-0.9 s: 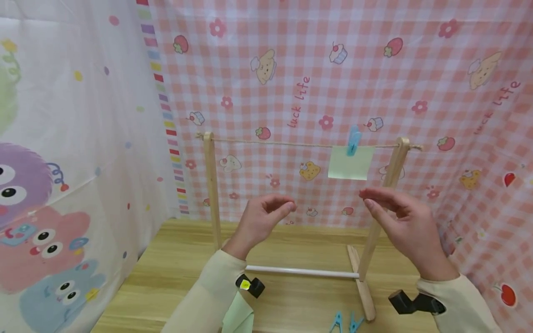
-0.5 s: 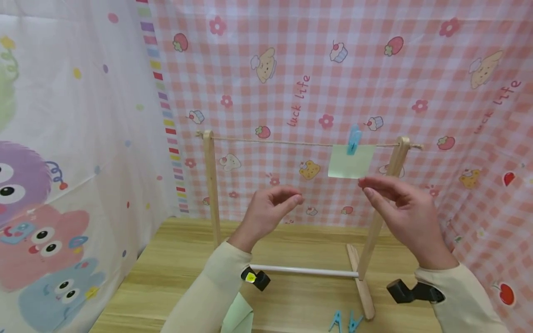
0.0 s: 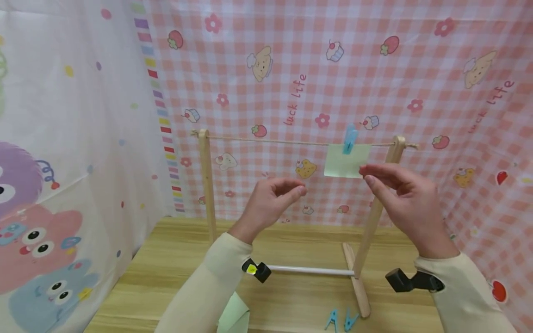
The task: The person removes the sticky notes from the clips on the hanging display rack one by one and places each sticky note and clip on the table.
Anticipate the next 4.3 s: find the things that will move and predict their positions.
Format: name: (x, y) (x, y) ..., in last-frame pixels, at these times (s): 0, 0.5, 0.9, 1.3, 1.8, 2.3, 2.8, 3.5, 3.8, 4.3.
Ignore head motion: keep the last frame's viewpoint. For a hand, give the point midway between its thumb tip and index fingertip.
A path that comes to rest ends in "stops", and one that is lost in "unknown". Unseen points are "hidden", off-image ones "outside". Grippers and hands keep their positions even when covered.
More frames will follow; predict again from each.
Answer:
pale green sticky note: (346, 161) (346, 161) (346, 161) (346, 161) (346, 161) (347, 162) (346, 161) (346, 162) (342, 164) (336, 170)
blue plastic clothespin: (350, 141) (350, 141) (350, 141) (350, 141) (350, 141) (349, 140) (350, 140) (353, 136) (356, 134) (359, 131)
left hand: (302, 188) (306, 183) (310, 178) (316, 175) (322, 170) (325, 168) (326, 168) (323, 169) (321, 171) (315, 176)
right hand: (359, 173) (362, 159) (364, 146) (365, 138) (355, 128) (347, 129) (348, 128) (352, 123) (354, 121) (359, 117)

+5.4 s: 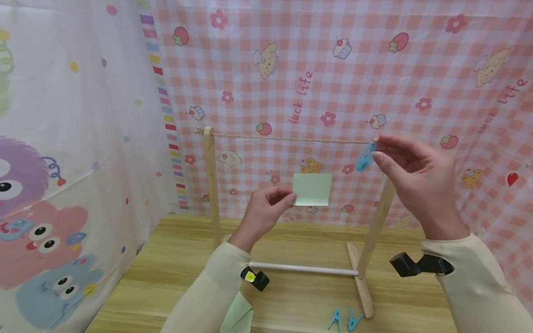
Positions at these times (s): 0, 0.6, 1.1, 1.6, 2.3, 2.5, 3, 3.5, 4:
pale green sticky note: (312, 190) (295, 204) (280, 220) (269, 231) (250, 253) (240, 262) (225, 283) (218, 299) (217, 312)
blue plastic clothespin: (366, 157) (364, 178) (362, 196) (359, 211) (358, 235) (357, 244) (357, 265) (356, 284) (352, 305)
left hand: (294, 195) (279, 210) (265, 225) (255, 236) (238, 257) (228, 267) (215, 287) (207, 303) (203, 308)
right hand: (370, 148) (369, 171) (366, 189) (364, 204) (362, 229) (361, 237) (360, 255) (359, 276) (353, 291)

